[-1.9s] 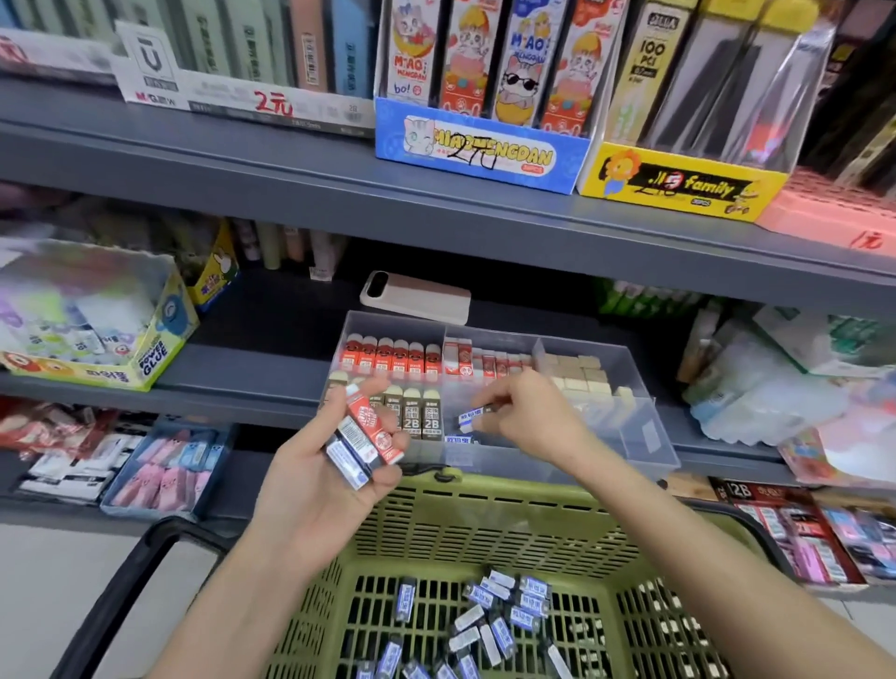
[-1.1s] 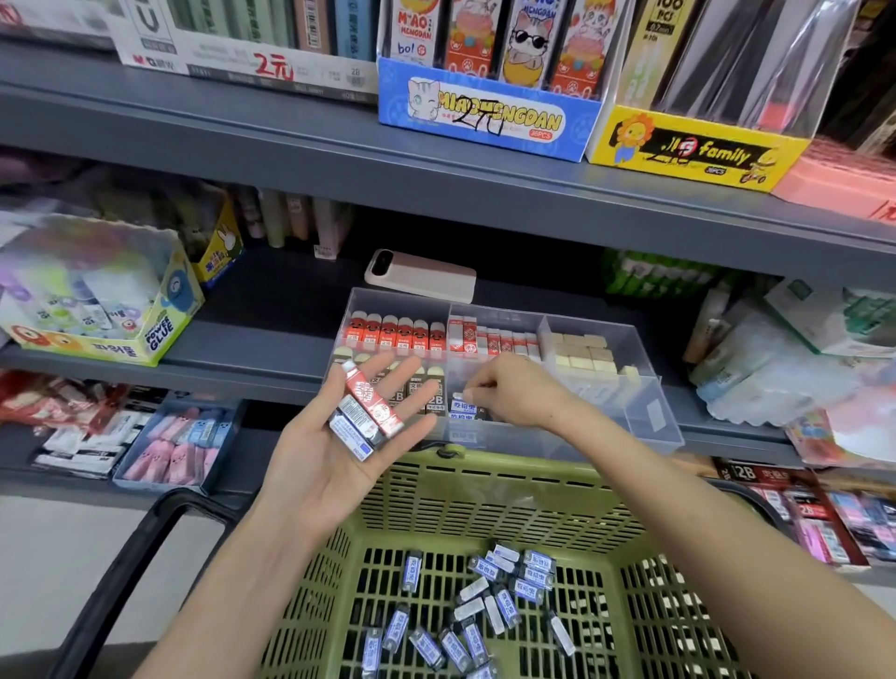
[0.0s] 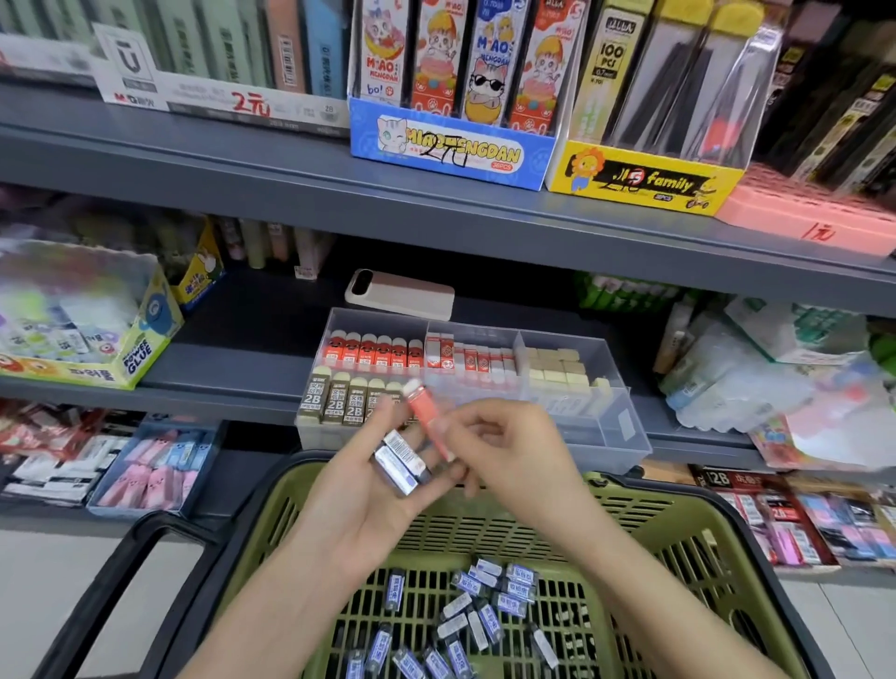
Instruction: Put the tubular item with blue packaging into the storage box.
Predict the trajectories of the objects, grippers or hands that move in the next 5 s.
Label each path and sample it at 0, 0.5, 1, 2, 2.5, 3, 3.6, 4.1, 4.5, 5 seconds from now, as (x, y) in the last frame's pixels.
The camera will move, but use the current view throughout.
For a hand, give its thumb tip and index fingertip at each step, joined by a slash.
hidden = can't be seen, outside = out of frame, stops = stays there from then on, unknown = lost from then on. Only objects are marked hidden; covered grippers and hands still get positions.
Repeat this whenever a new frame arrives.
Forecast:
red-sleeved white eraser: (428, 419) (467, 349) stops
blue-labeled black eraser: (406, 455) (388, 420) (385, 420) (467, 418) (448, 413) (463, 402) (455, 404) (445, 404) stops
blue-labeled black eraser: (395, 470) (371, 439) (372, 448) (355, 452) (356, 450) (358, 452) (366, 454) (359, 451) stops
left hand: (393, 398)/(440, 401) (383, 388)/(415, 375) (372, 398)/(408, 370) (364, 415)/(381, 398) (362, 420)/(385, 399) (372, 420)/(388, 403) (374, 428)/(395, 407) (365, 423)/(386, 405) stops
right hand: (428, 421)/(429, 442) (468, 350)/(487, 347) (371, 431)/(386, 431) (451, 409)/(467, 401) (445, 416)/(453, 410) (461, 402)/(470, 402) (473, 394)/(469, 397) (458, 394)/(457, 406) (468, 378)/(469, 394) (459, 406)/(440, 403)

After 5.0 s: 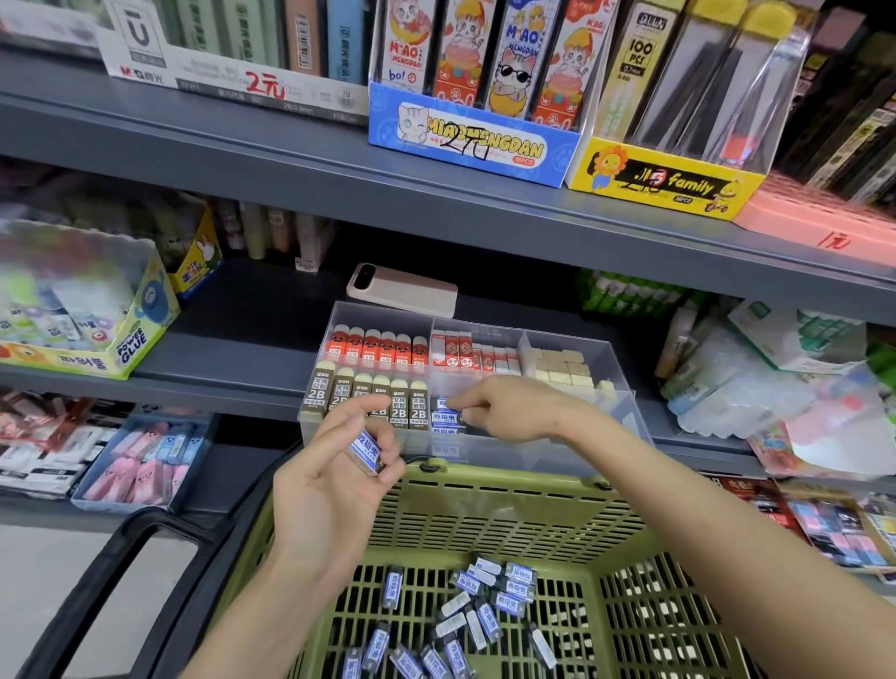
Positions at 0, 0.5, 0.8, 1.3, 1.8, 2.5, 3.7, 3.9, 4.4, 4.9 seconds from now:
blue-labeled black eraser: (365, 451) (372, 440) (385, 435) (490, 415) (488, 429) (485, 447) (485, 447) (485, 447) (485, 447) hidden
blue-labeled black eraser: (542, 647) (542, 647) (542, 647) (542, 647) (542, 647) (542, 647) hidden hidden (548, 658) (523, 414)
blue-labeled black eraser: hidden hidden hidden hidden hidden hidden (504, 589) (473, 612) (452, 573) (423, 489)
blue-labeled black eraser: hidden hidden hidden hidden hidden hidden (498, 602) (469, 637) (446, 600) (417, 532)
blue-labeled black eraser: hidden hidden hidden hidden hidden hidden (491, 612) (463, 657) (439, 622) (412, 559)
left hand: (375, 425)/(396, 402) (348, 392)/(403, 390) (357, 391)/(401, 406) (343, 396)/(377, 374) (380, 408)/(389, 391) (382, 420)/(400, 400) (449, 561)/(464, 575) (482, 582)/(506, 611) (451, 539)/(482, 569) (407, 451)/(450, 498)
right hand: (463, 406)/(443, 403) (469, 386)/(451, 376) (392, 454)/(421, 395) (485, 417)/(495, 403) (491, 423)/(479, 439) (482, 417)/(476, 427) (478, 620)/(495, 585) (456, 677)/(462, 588) (534, 661)/(549, 659) (524, 417)/(524, 409)

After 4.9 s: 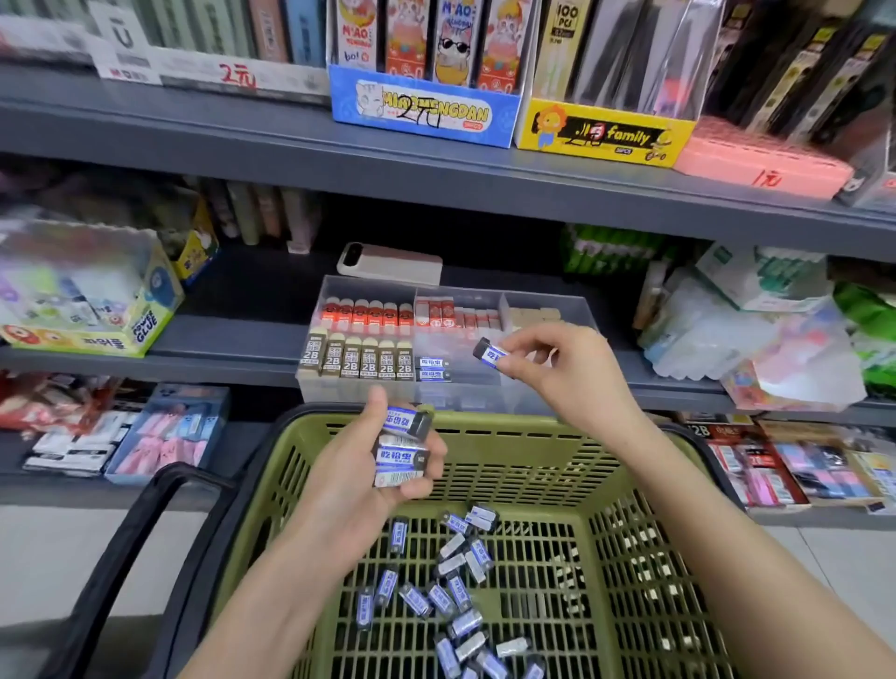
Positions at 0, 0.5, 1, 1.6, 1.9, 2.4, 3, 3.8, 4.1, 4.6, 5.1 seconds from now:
blue-labeled black eraser: (491, 354) (469, 380) stops
blue-labeled black eraser: (405, 421) (369, 362) (392, 377) (441, 337) (468, 356) (470, 371) stops
blue-labeled black eraser: (400, 455) (365, 391) (377, 400) (399, 417) (388, 411) (390, 394) (415, 399) (474, 357) (472, 359) stops
blue-labeled black eraser: (398, 477) (365, 411) (377, 416) (400, 432) (390, 433) (387, 427) (406, 435) (387, 427) stops
left hand: (388, 388)/(429, 427) (348, 335)/(375, 359) (377, 347)/(392, 370) (390, 355)/(424, 381) (371, 348)/(417, 377) (372, 354)/(416, 370) (403, 373)/(424, 350) (378, 362)/(418, 371) (383, 364)/(423, 373) (382, 363)/(422, 373) (369, 356)/(421, 362)
right hand: (495, 359)/(495, 352) (463, 365)/(463, 367) (460, 347)/(448, 349) (430, 346)/(436, 334) (459, 355)/(468, 341) (485, 361)/(443, 353) (406, 418)/(405, 392) (479, 353)/(486, 350) (490, 347)/(488, 353) (487, 345)/(456, 343) (385, 434)/(387, 406)

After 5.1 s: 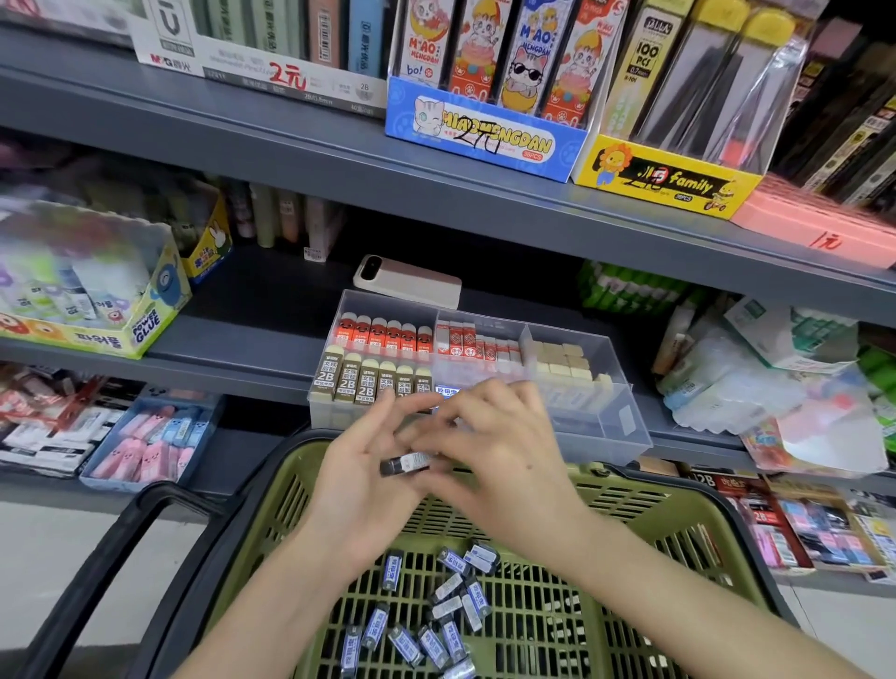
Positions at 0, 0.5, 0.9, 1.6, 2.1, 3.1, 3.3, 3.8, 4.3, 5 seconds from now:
blue-labeled black eraser: (406, 463) (534, 380) (512, 410) (513, 427) stops
blue-labeled black eraser: hidden hidden hidden hidden hidden (473, 567) (471, 566) (466, 566) (449, 600) (440, 557)
blue-labeled black eraser: hidden hidden hidden hidden hidden hidden hidden (401, 585) (410, 585) (392, 536)
blue-labeled black eraser: hidden hidden hidden hidden hidden hidden hidden (383, 608) (400, 602) (398, 574)
left hand: (394, 390)/(447, 400) (431, 413)/(439, 401) (446, 445)/(441, 411) (442, 445)/(436, 408) (428, 469)/(423, 429) (436, 559)/(439, 546) (452, 566)/(474, 593) (414, 564)/(422, 577) (429, 550)/(421, 555) (448, 528)/(434, 519)
right hand: (404, 478)/(408, 447) (528, 382)/(516, 360) (502, 411)/(497, 396) (521, 439)/(527, 431) (481, 591)/(485, 558) (464, 601)/(486, 563) (432, 620)/(447, 585) (460, 579)/(470, 557) (424, 601)/(422, 579) (431, 572)/(427, 545)

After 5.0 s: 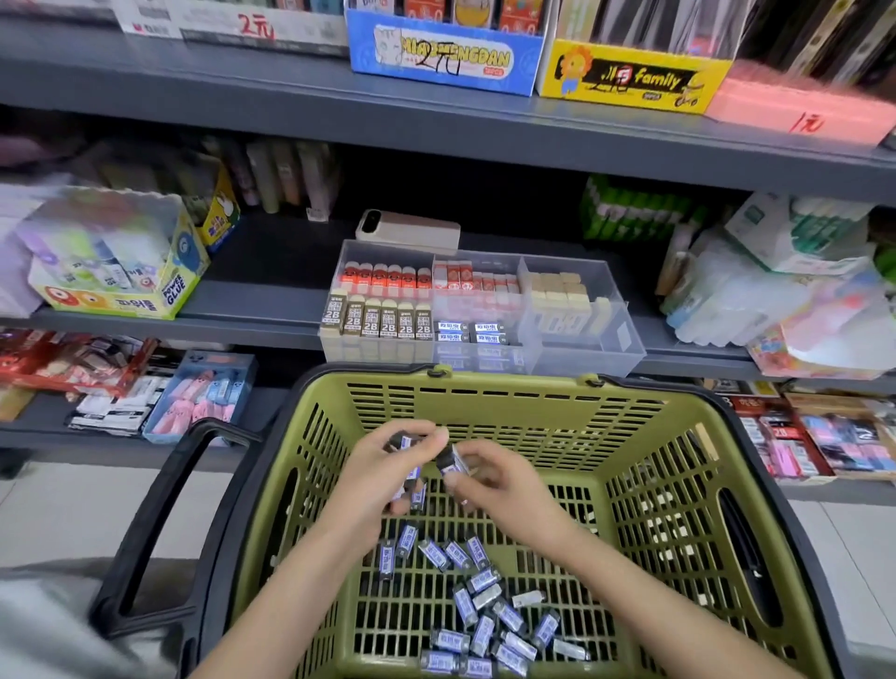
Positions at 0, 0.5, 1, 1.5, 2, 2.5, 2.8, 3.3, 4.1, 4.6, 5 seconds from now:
blue-labeled black eraser: (449, 461) (481, 299) (459, 343) hidden hidden hidden hidden (451, 336) stops
blue-labeled black eraser: (403, 442) (424, 316) (380, 317) (403, 327) (453, 327) stops
blue-labeled black eraser: (412, 473) (399, 355) (363, 358) (383, 368) (386, 364) (387, 356) (394, 352) (469, 320) (482, 331) (489, 338) (489, 338)
blue-labeled black eraser: hidden hidden hidden hidden (379, 370) (375, 367) (379, 361) (385, 353) (407, 336) (471, 303) (460, 311)
blue-labeled black eraser: hidden hidden hidden hidden hidden hidden hidden (383, 375) (381, 373) (394, 376) (403, 372)
blue-labeled black eraser: hidden (386, 371) (349, 374) (367, 383) (371, 385) (371, 385) (377, 391) (373, 394) (373, 391) (384, 395) (386, 395)
left hand: (451, 431)/(442, 429) (413, 312)/(413, 313) (365, 313)/(370, 320) (384, 326)/(394, 329) (363, 314)/(406, 326) (366, 322)/(396, 329) (378, 326)/(399, 340) (371, 334)/(379, 344) (391, 332)/(403, 333) (397, 336)/(420, 328) (409, 352)/(431, 335)
right hand: (444, 476)/(440, 455) (482, 315)/(489, 314) (459, 338)/(457, 339) (417, 325)/(415, 317) (454, 332)/(460, 321) (433, 299)/(437, 315) (374, 367)/(378, 333) (477, 310)/(486, 304) (426, 313)/(427, 332) (482, 300)/(491, 298) (479, 300)/(480, 318)

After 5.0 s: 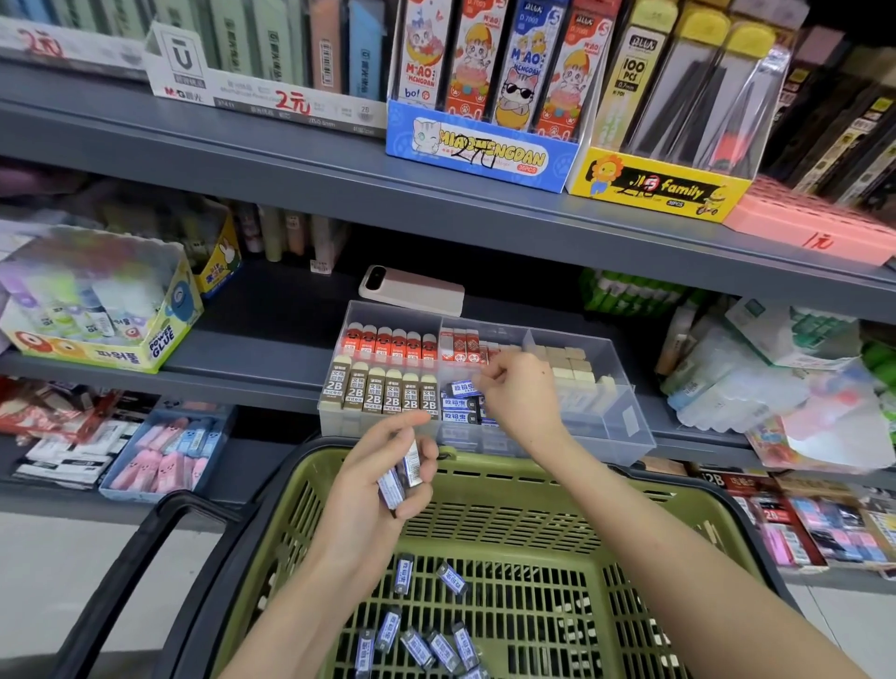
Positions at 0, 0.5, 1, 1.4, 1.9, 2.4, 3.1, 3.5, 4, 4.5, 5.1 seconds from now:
blue-labeled black eraser: (410, 463) (411, 465) (426, 455) (497, 499) (553, 406) (523, 391) (519, 404) (497, 414) (514, 418) (522, 422) hidden
blue-labeled black eraser: (391, 489) (393, 488) (411, 484) (466, 537) (439, 499) (408, 486) (402, 487) (404, 489) (402, 486) (418, 473) (425, 472)
left hand: (418, 441)/(442, 422) (419, 438)/(441, 422) (416, 426)/(442, 419) (493, 486)/(507, 471) (468, 450)/(489, 478) (437, 444)/(456, 456) (430, 454)/(451, 455) (441, 461)/(455, 457) (433, 455)/(450, 454) (430, 468)/(451, 438) (424, 446)/(451, 432)
right hand: (486, 376)/(486, 396) (470, 384)/(478, 402) (452, 420)/(451, 444) (495, 506)/(484, 493) (534, 429)/(544, 402) (521, 392)/(509, 375) (515, 379)/(503, 381) (497, 394)/(485, 393) (508, 401)/(482, 400) (488, 383)/(477, 368) (483, 421)/(494, 438)

